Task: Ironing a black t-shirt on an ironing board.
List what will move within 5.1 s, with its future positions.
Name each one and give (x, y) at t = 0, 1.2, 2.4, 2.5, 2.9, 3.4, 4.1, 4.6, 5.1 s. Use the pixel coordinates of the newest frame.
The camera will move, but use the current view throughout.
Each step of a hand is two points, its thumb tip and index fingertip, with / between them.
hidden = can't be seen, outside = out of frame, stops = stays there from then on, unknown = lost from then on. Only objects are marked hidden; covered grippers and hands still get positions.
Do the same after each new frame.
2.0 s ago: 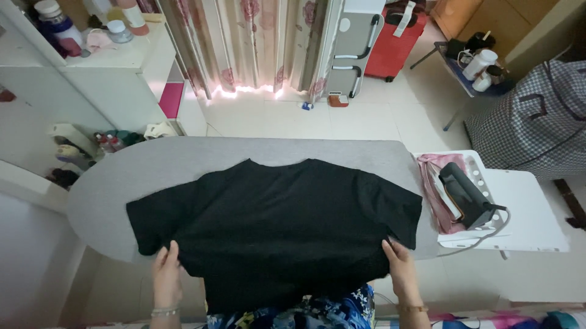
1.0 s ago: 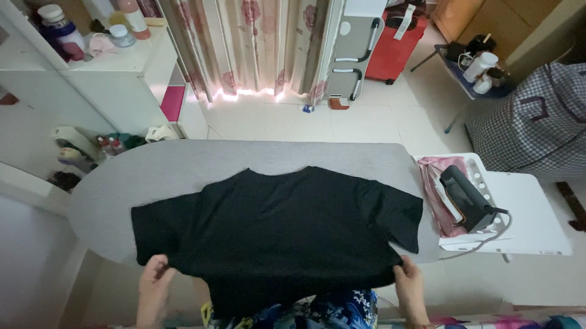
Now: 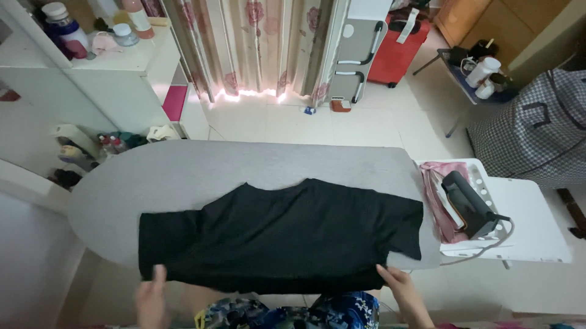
black t-shirt: (282, 242) (274, 239) (287, 216) (288, 218) (287, 220) (285, 220) (285, 221) stops
left hand: (152, 268)/(162, 287) (200, 224)/(186, 211) (205, 166)/(195, 169) (197, 167)/(183, 167) (179, 248)/(173, 256) (188, 237)/(179, 242) (180, 268)/(183, 273) (187, 271)/(191, 279) (185, 253)/(183, 262)
right hand: (382, 266)/(375, 278) (343, 205)/(353, 190) (357, 162)/(367, 165) (363, 163)/(374, 160) (380, 235)/(390, 248) (378, 232)/(385, 236) (395, 263)/(394, 265) (379, 269)/(387, 271) (387, 269)/(381, 273)

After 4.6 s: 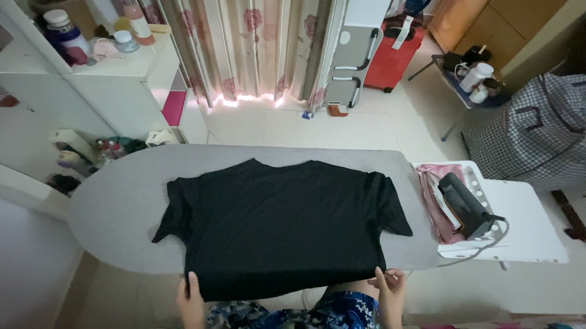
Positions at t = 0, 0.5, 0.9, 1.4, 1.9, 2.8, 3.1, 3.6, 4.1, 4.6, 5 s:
left hand: (189, 274)/(193, 282) (187, 255)/(185, 265) (186, 254)/(178, 263) (180, 234)/(170, 242) (192, 188)/(164, 182) (173, 190)/(166, 185) (163, 205)/(169, 191) (150, 183)/(143, 187) (145, 203)/(119, 214) (139, 229)/(123, 230) (192, 222)/(181, 206)
right hand: (380, 270)/(387, 272) (388, 270)/(381, 274) (382, 251)/(388, 256) (380, 230)/(392, 228) (324, 188)/(328, 170) (231, 230)/(228, 215) (178, 255)/(171, 245) (151, 275)/(144, 266) (251, 239)/(245, 226) (379, 212)/(392, 199) (400, 221)/(414, 220)

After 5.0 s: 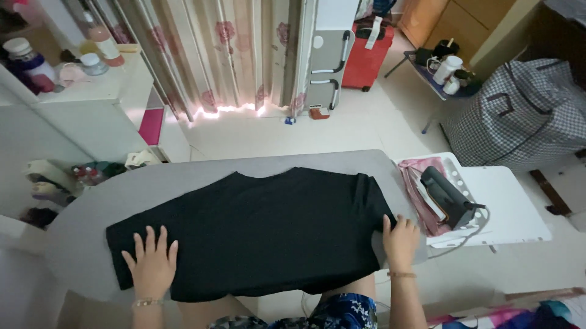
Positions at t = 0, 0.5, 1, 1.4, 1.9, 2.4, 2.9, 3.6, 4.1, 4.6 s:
left hand: (176, 244)/(163, 230) (188, 237)/(170, 220) (188, 237)/(170, 222) (197, 230)/(185, 213) (182, 211)/(173, 197) (137, 225)/(123, 222) (127, 211)/(116, 199) (224, 180)/(214, 165) (234, 242)/(217, 221) (167, 230)/(147, 215)
right hand: (385, 217)/(398, 215) (389, 190)/(398, 191) (407, 204)/(411, 202) (393, 216)/(399, 216) (362, 195)/(377, 178) (344, 192)/(365, 178) (299, 186)/(308, 164) (289, 196)/(293, 174) (329, 251)/(339, 226) (444, 182)/(460, 191)

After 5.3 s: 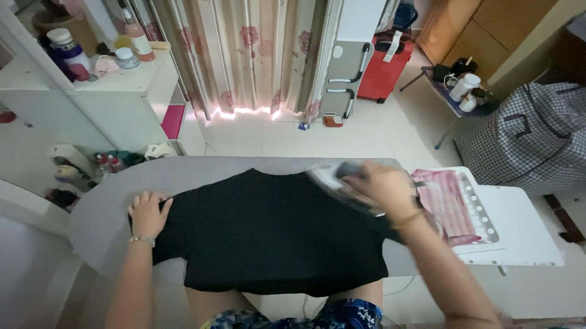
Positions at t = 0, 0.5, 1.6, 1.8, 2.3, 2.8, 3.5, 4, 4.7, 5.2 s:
dark grey steam iron: (353, 189) (247, 206) (234, 209) (239, 189) (228, 229) (226, 260) (261, 211) (270, 267) (238, 239) (262, 185)
right hand: (349, 181)/(370, 179) (242, 202)/(253, 189) (227, 203)/(233, 187) (224, 182)/(238, 175) (226, 231)/(229, 213) (226, 261)/(229, 242) (255, 209)/(266, 198) (268, 272)/(275, 254) (236, 238)/(238, 219) (247, 181)/(262, 174)

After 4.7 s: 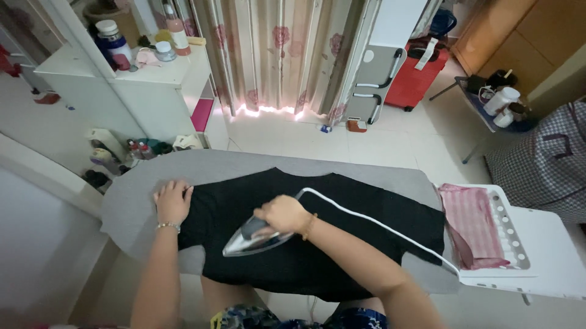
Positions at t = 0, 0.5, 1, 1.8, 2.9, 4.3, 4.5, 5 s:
dark grey steam iron: (260, 234) (288, 184) (302, 255) (328, 255) (367, 209) (390, 227) (368, 241) (397, 294)
left hand: (191, 187)/(187, 190) (192, 188)/(187, 191) (191, 188)/(186, 191) (191, 191)/(185, 193) (289, 236)/(286, 215) stops
right hand: (258, 232)/(261, 215) (273, 178)/(288, 173) (300, 257)/(305, 241) (328, 256)/(333, 241) (363, 194)/(380, 199) (390, 222)/(408, 223) (366, 237)/(383, 234) (398, 300)/(406, 281)

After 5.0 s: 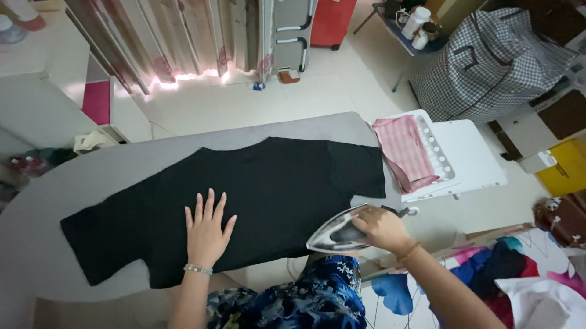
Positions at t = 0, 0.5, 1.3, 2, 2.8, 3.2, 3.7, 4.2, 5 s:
dark grey steam iron: (349, 232) (313, 203) (298, 216) (351, 225) (444, 223) (415, 202) (355, 175) (369, 172) (409, 158)
left hand: (234, 215)/(225, 194) (234, 216)/(226, 195) (207, 224)/(201, 204) (208, 228)/(197, 206) (372, 209)/(380, 191) (325, 163)/(324, 156) (294, 140)/(286, 141) (293, 139)/(286, 141) (345, 195)/(354, 180)
right hand: (350, 237)/(354, 217) (312, 205)/(322, 191) (297, 222)/(301, 205) (347, 216)/(368, 214) (453, 212)/(463, 233) (413, 195)/(434, 207) (348, 167)/(366, 170) (363, 160)/(381, 167) (405, 147)/(424, 152)

